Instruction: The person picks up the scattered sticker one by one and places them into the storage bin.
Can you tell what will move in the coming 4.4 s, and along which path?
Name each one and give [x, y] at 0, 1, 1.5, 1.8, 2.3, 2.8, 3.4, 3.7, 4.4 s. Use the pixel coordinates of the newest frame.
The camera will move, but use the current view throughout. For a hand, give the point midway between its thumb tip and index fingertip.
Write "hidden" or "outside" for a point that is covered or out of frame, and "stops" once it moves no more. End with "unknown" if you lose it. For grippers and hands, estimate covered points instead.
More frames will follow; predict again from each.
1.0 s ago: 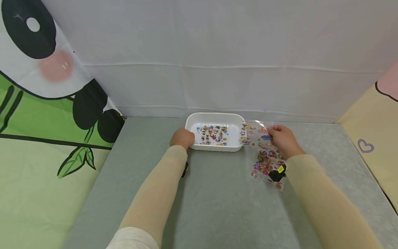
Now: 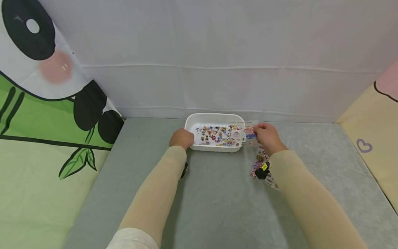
clear sticker sheet with orange and blue cartoons: [240, 134] [229, 135] [228, 135] [226, 135] [225, 135] [225, 135] [215, 135] stops
right hand: [248, 127] [240, 129] [238, 128] [236, 127] [237, 128] [236, 130] [237, 130] [245, 131] [264, 140]

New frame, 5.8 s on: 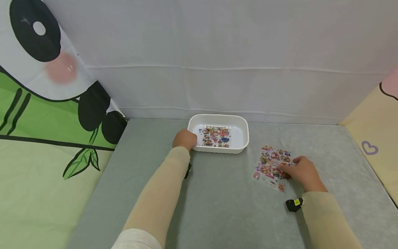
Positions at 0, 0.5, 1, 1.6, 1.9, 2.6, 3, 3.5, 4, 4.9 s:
clear sticker sheet with pink cartoons: [274, 163] [274, 163] [275, 162] [276, 157] [275, 151] [263, 139] [253, 130] [242, 129] [234, 130] [229, 131]
right hand: [281, 164] [283, 165] [286, 165] [287, 155] [285, 151] [273, 138] [263, 129] [252, 128] [244, 128] [238, 128]

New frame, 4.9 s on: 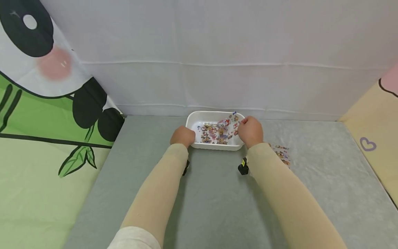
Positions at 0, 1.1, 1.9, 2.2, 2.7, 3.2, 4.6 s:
clear sticker sheet with pink cartoons: [228, 128] [213, 133] stops
right hand: [237, 125] [243, 128] [266, 135] [278, 141] [287, 148] stops

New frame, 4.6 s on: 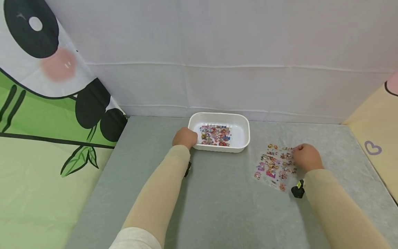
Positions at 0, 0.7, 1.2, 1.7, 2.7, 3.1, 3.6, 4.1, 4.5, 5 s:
clear sticker sheet with yellow and brown cartoons: [280, 158] [283, 158] [285, 153] [283, 148] [257, 138] [247, 135] [237, 132] [230, 132] [228, 134] [214, 135]
right hand: [289, 152] [290, 148] [293, 145] [291, 140] [263, 129] [254, 128] [245, 123] [234, 122] stops

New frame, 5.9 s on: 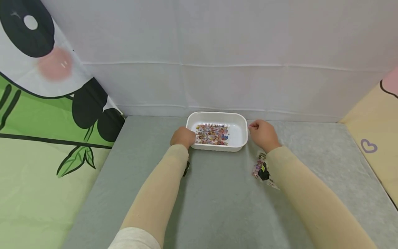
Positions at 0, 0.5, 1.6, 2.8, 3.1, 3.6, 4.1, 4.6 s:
clear sticker sheet with pink and purple characters: [261, 169] [261, 169] [261, 169] [261, 169] [271, 171] [275, 169] [277, 167] [279, 164]
right hand: [245, 128] [261, 138] [287, 161] [277, 166] [278, 167] [284, 163] [285, 160] [284, 158]

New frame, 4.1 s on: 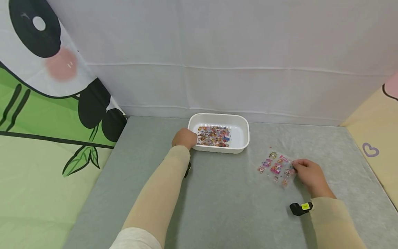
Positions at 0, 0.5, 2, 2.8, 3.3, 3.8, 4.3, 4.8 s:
clear sticker sheet with pink and purple characters: [277, 169] [278, 165] [254, 138] [242, 134] [233, 133] [231, 132] [227, 133] [216, 134]
right hand: [287, 163] [286, 160] [262, 136] [249, 131] [240, 128] [237, 124] stops

